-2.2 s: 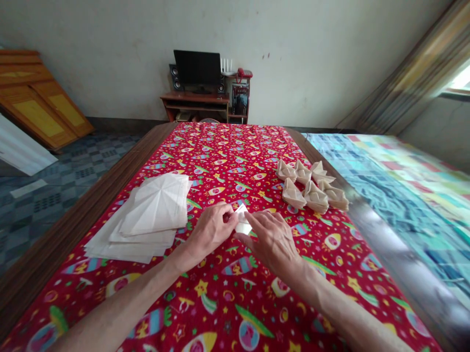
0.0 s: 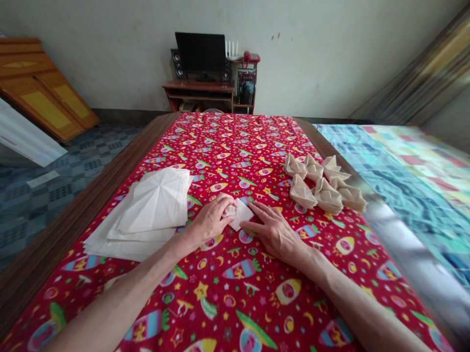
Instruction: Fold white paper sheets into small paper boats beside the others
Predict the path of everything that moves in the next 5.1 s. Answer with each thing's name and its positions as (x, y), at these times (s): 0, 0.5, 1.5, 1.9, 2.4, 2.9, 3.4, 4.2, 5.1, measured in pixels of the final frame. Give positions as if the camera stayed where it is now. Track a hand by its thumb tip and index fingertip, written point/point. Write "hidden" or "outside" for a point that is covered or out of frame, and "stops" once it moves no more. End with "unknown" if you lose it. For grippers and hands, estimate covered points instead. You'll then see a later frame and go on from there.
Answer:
left hand: (232, 215)/(237, 209) (230, 214)/(232, 212) (227, 217)/(232, 218) (226, 212)/(225, 216) (229, 210)/(224, 214) (226, 208)/(223, 211) (237, 229)/(248, 213) (238, 231)/(248, 214) (226, 230)/(237, 215)
right hand: (257, 231)/(241, 224) (253, 238)/(237, 234) (244, 219)/(242, 221) (247, 216)/(250, 222) (248, 217)/(251, 222) (248, 216)/(252, 221) (249, 214)/(253, 220) (246, 230)/(237, 219) (264, 243)/(246, 226)

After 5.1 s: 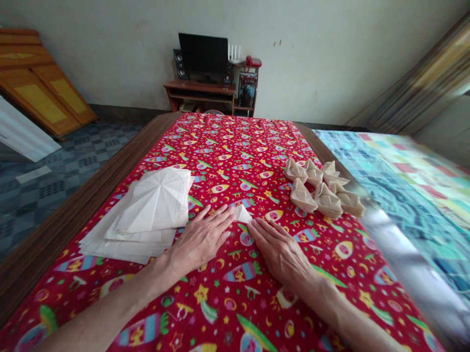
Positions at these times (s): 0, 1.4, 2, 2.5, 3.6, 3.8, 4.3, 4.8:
white paper boat: (242, 214) (243, 220) (242, 223) (241, 226) stops
left hand: (227, 232)/(239, 217) (236, 215)/(249, 203) (235, 225)/(238, 227) (235, 220)/(232, 226) (229, 219)/(230, 219) (230, 217)/(234, 220) (231, 226)/(229, 229) (232, 221)/(228, 226)
right hand: (265, 246)/(248, 228) (252, 217)/(248, 217) (252, 227)/(248, 229) (249, 224)/(250, 228) (248, 224)/(253, 228) (248, 226)/(251, 228) (248, 229)/(248, 231) (248, 225)/(250, 228)

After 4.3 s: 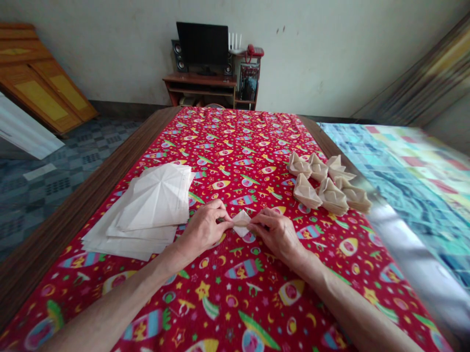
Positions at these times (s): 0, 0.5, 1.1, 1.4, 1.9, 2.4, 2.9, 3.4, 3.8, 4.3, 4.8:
white paper boat: (242, 223) (241, 223) (242, 223) (241, 222) (241, 222) (243, 227) (251, 218) (242, 221) (241, 221) (242, 219) (241, 217)
left hand: (233, 222)/(230, 225) (233, 218)/(230, 223) (233, 219)/(228, 217) (238, 219)/(229, 217) (231, 217)/(228, 214) (237, 215)/(232, 223) (242, 213)/(242, 199) (238, 217)/(244, 207) (232, 229)/(243, 224) (234, 229)/(237, 229) (233, 220)/(232, 225)
right hand: (250, 225)/(249, 227) (250, 221)/(252, 225) (251, 221)/(256, 223) (246, 220)/(256, 222) (253, 222)/(257, 222) (244, 229)/(242, 226) (256, 212)/(256, 212) (251, 221)/(251, 222) (250, 232)/(242, 228) (250, 230)/(244, 229) (250, 220)/(249, 224)

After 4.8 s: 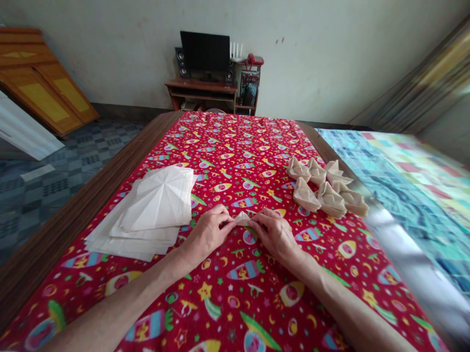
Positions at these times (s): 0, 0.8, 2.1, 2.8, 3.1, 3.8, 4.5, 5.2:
left hand: (234, 222)/(233, 227) (237, 218)/(233, 224) (232, 221)/(229, 217) (244, 220)/(244, 221) (243, 219)/(244, 223) (243, 219)/(245, 222) (236, 211)/(234, 213) (220, 209)/(223, 214)
right hand: (251, 222)/(250, 226) (248, 220)/(254, 225) (253, 222)/(259, 224) (250, 223)/(249, 219) (253, 222)/(251, 227) (253, 224)/(254, 231) (263, 213)/(264, 218) (268, 212)/(269, 218)

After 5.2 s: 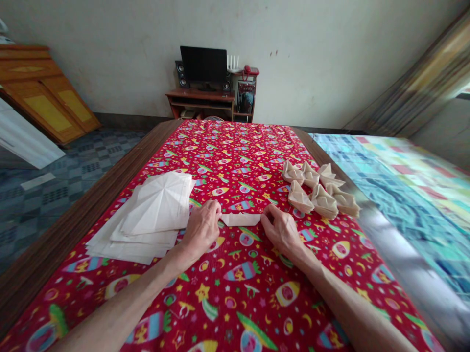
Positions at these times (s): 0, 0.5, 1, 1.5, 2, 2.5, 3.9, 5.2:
white paper boat: (241, 220) (244, 221) (246, 222) (243, 221) (242, 223) (241, 223) (247, 229) (251, 222)
left hand: (218, 212)/(221, 217) (223, 228)/(248, 213) (244, 240)/(250, 220) (241, 242)/(246, 220) (225, 242)/(232, 224) (230, 221)/(236, 216) (241, 222)/(247, 207) (247, 216)/(252, 210)
right hand: (264, 215)/(265, 220) (263, 217)/(262, 220) (264, 217)/(264, 220) (244, 255)/(240, 225) (259, 242)/(255, 223) (253, 225)/(253, 221) (252, 225)/(253, 232) (256, 223)/(250, 229)

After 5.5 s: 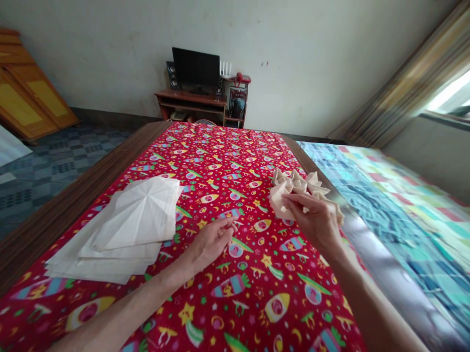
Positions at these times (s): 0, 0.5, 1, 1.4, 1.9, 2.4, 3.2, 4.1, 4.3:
white paper boat: (280, 198) (294, 199) (289, 203) stops
left hand: (237, 228)/(241, 219) (233, 231)/(242, 228) (232, 232)/(243, 230) (231, 233)/(243, 231) (181, 223)/(189, 210) (167, 235)/(167, 214) (157, 230)/(162, 221) stops
right hand: (287, 201)/(281, 199) (300, 198)/(296, 201) (292, 201)/(293, 208) (289, 199)/(289, 205) (260, 240)/(256, 243) stops

